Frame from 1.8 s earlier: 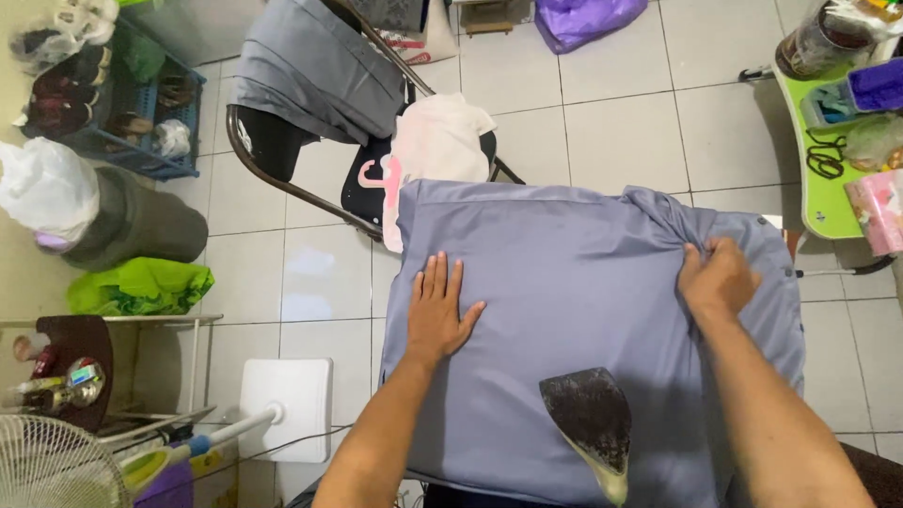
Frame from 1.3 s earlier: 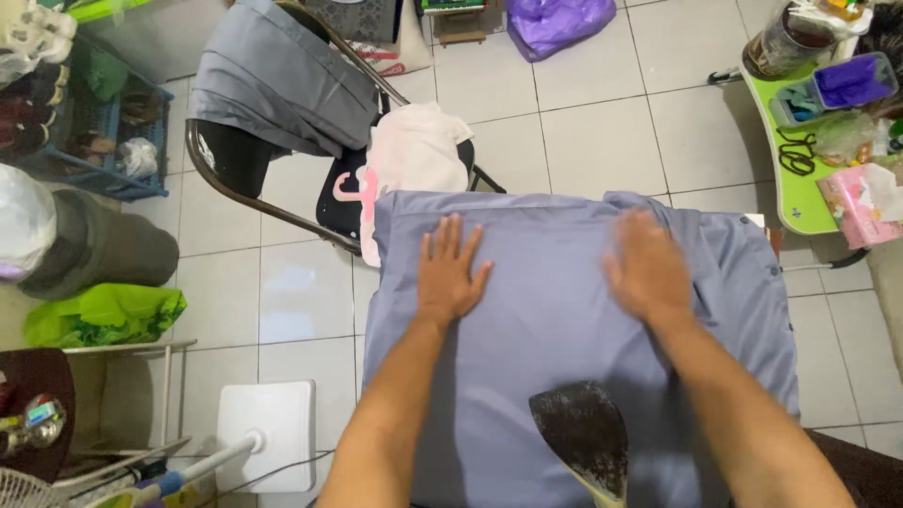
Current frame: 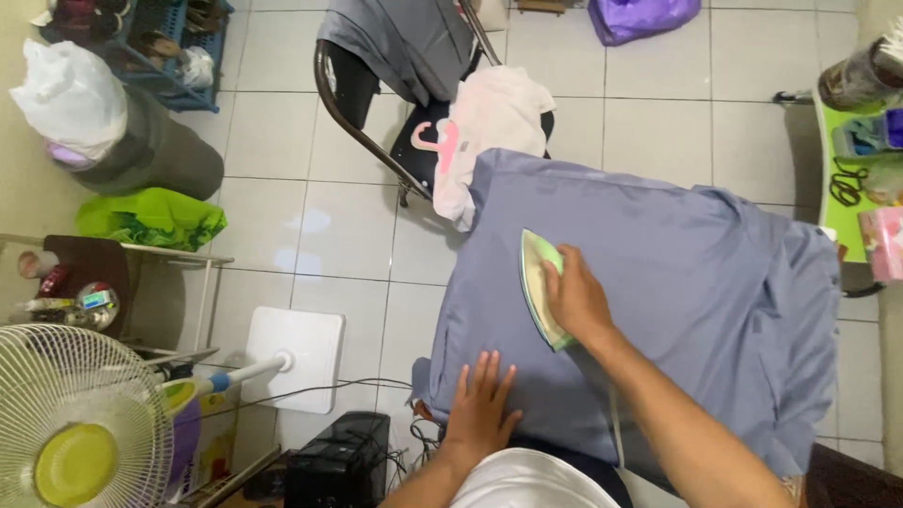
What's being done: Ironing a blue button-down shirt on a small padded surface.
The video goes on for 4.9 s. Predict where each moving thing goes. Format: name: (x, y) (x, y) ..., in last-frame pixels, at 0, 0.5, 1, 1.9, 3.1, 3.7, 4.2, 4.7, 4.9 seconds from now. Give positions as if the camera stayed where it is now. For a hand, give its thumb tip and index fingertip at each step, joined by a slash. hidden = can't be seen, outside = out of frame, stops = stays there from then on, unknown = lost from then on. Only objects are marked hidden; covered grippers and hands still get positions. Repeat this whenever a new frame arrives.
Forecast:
green and cream clothes iron: (547, 289) (530, 242) (531, 259) (600, 268) (633, 342) (701, 279) (639, 260) (617, 326) (657, 331)
left hand: (519, 415)/(510, 368) (513, 427)/(511, 382) (508, 429)/(507, 381) (498, 441)/(498, 385) (522, 443)/(534, 419) (525, 432)/(532, 415) (518, 430)/(526, 394) (530, 420)/(533, 395) (535, 423)/(542, 394)
right hand: (549, 270)/(564, 253) (535, 217)/(551, 216) (533, 233)/(550, 232) (597, 255)/(613, 242) (622, 330)/(642, 312) (696, 247)/(715, 256) (633, 243)/(650, 237) (606, 313)/(626, 301) (640, 317)/(664, 302)

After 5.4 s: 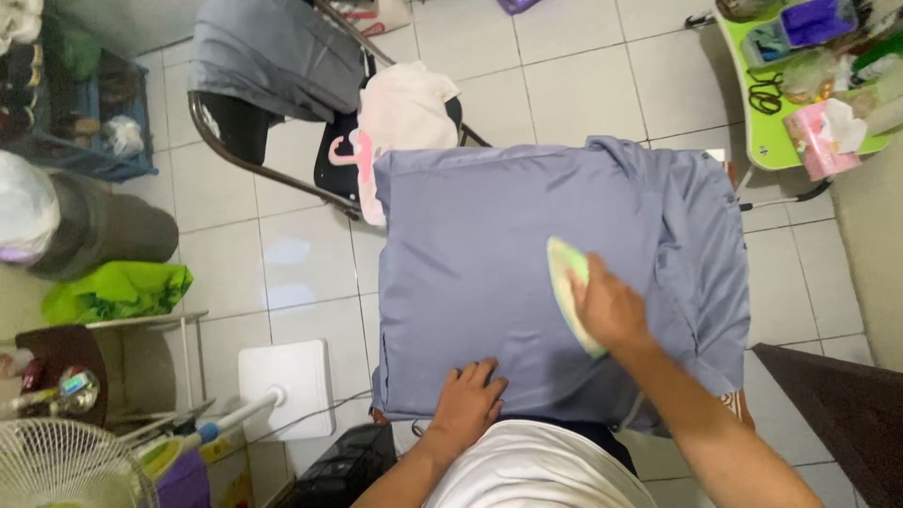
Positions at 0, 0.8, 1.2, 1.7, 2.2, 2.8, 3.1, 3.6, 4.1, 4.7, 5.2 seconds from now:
green and cream clothes iron: (576, 294) (533, 277) (449, 313) (449, 251) (490, 222) (508, 203) (501, 195) (514, 212) (566, 268) (609, 382) outside
left hand: (499, 405)/(504, 381) (441, 398)/(430, 370) (442, 409)/(438, 374) (439, 416)/(439, 380) (437, 425)/(438, 385) (442, 423)/(440, 383) (443, 419)/(441, 381) (443, 427)/(438, 386) (442, 424)/(435, 384) (503, 406)/(504, 380) (654, 360)/(645, 358)
right hand: (576, 278)/(595, 258) (524, 268)/(542, 252) (428, 324)/(431, 295) (438, 234)/(451, 216) (479, 198)/(498, 189) (497, 172)/(520, 170) (492, 173)/(514, 170) (509, 186)/(530, 181) (560, 256)/(582, 241) (620, 411)/(627, 402) outside

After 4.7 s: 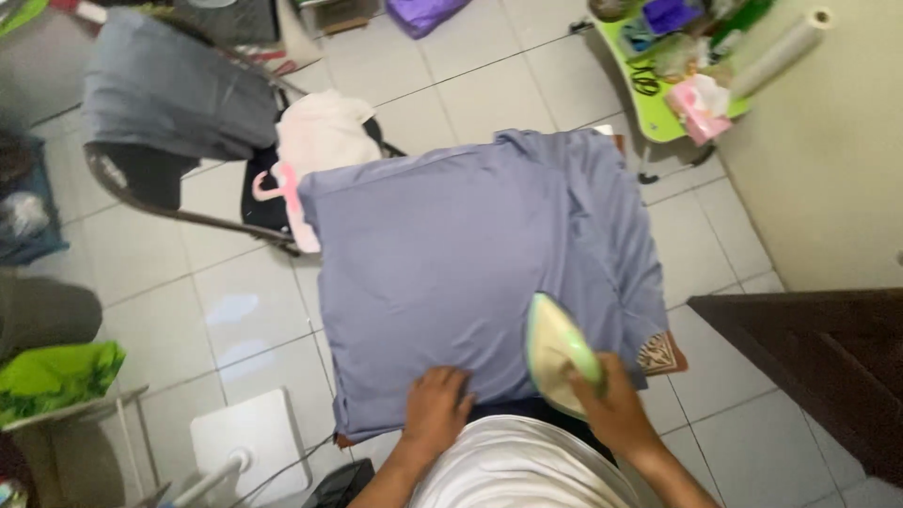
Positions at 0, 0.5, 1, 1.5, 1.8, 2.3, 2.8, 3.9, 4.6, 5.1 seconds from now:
green and cream clothes iron: (562, 356) (771, 437) (735, 393) (681, 339) (667, 356) (626, 339) stops
blue button-down shirt: (480, 275) (503, 280) (469, 277) (450, 302) (424, 297) (392, 306) (403, 327) (403, 298) (132, 96) (441, 157)
left hand: (471, 400)/(468, 374) (601, 330)/(594, 330) (461, 276)/(466, 279) (508, 438)/(495, 434) (447, 467)/(456, 453) (396, 501)/(411, 487) outside (337, 466)/(275, 426) outside (217, 353)/(220, 339)
right hand: (575, 380)/(581, 371) (747, 462)/(755, 452) (709, 412)/(718, 403) (665, 347)/(681, 348) (645, 368)/(665, 360) (602, 422)/(600, 414) (488, 252)/(484, 256) (580, 177)/(567, 176) unknown

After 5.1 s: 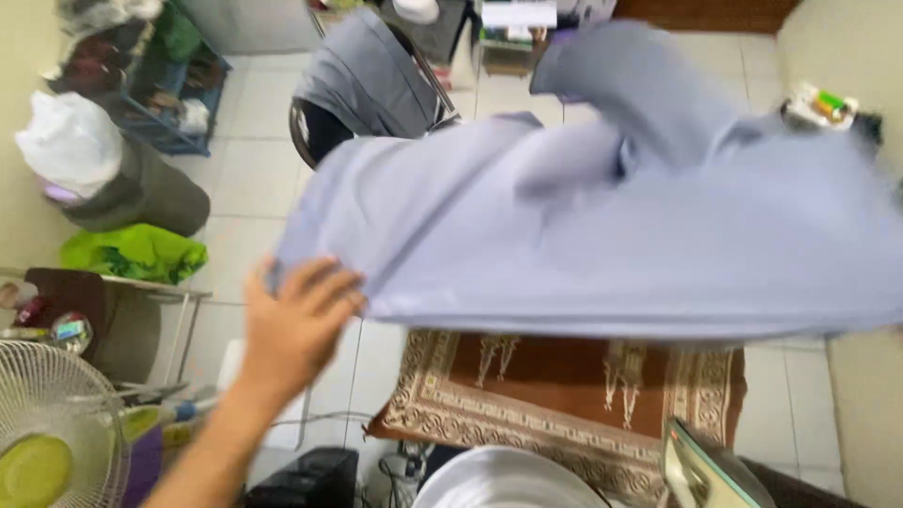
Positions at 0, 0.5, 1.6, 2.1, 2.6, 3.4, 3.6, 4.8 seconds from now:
green and cream clothes iron: (705, 473) (705, 473) (705, 473) (705, 473) (705, 473) (705, 473) (705, 473) (687, 469)
blue button-down shirt: (593, 226) (559, 321) (532, 304) (586, 131) (595, 268) (557, 300) (560, 299) (567, 312)
left hand: (348, 307)/(358, 298) (410, 371)/(397, 355) (394, 409)/(396, 405) (324, 86)/(338, 77) (370, 267)/(367, 267) (390, 321)/(377, 320) (383, 336)/(371, 334) (455, 413)/(460, 403)
right hand: (884, 304)/(836, 311) (720, 387)/(734, 395) (678, 307)/(679, 307) unknown

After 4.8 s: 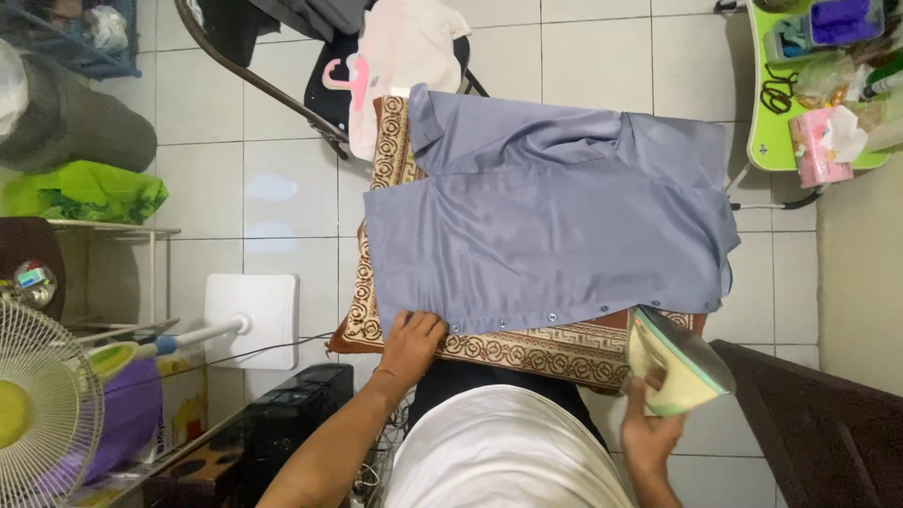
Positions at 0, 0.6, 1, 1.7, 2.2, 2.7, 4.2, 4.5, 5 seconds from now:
green and cream clothes iron: (673, 364) (558, 252) (493, 262) (590, 260) (585, 205) (587, 226) (498, 272) (453, 290) (454, 271)
left hand: (439, 334)/(443, 324) (413, 206)/(389, 188) (428, 242)/(409, 210) (459, 308)/(436, 262) (464, 321)/(437, 271) (452, 327)/(426, 277) (376, 332)/(352, 324) (370, 336)/(355, 323) (389, 335)/(356, 321)
right hand: (631, 386)/(652, 378) (543, 253)/(571, 246) (471, 256)/(494, 252) (575, 246)/(597, 242) (578, 183)/(603, 186) (576, 201)/(604, 203) (474, 286)/(483, 265) (426, 319)/(430, 299) (429, 277)/(442, 257)

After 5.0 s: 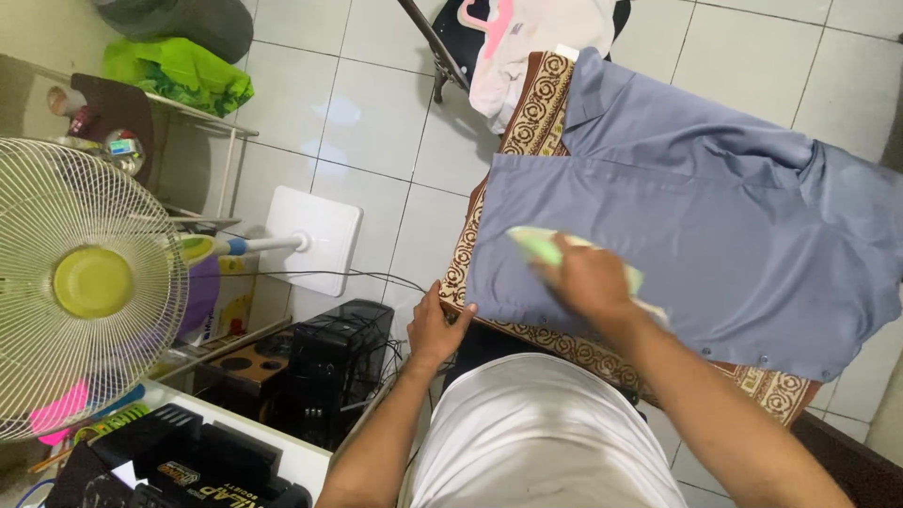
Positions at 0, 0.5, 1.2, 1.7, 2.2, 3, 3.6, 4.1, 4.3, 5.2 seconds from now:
green and cream clothes iron: (564, 264) (619, 266) (592, 228) (550, 206) (538, 214) (708, 278) (602, 281) (552, 280) (563, 288) (551, 203)
left hand: (474, 308)/(438, 283) (517, 307)/(510, 264) (514, 311)/(505, 265) (503, 307)/(470, 262) (497, 310)/(471, 262) (494, 310)/(470, 269) (475, 293)/(467, 293) (470, 307)/(460, 288) (472, 310)/(460, 294) (476, 319)/(485, 282)
right hand: (544, 263)/(559, 247) (603, 262)/(627, 257) (571, 210)/(600, 209) (537, 185)/(561, 182) (516, 201)/(539, 195) (696, 267)/(723, 264) (579, 308)/(573, 283) (523, 303)/(527, 283) (537, 310)/(537, 288) (530, 200)/(551, 190)

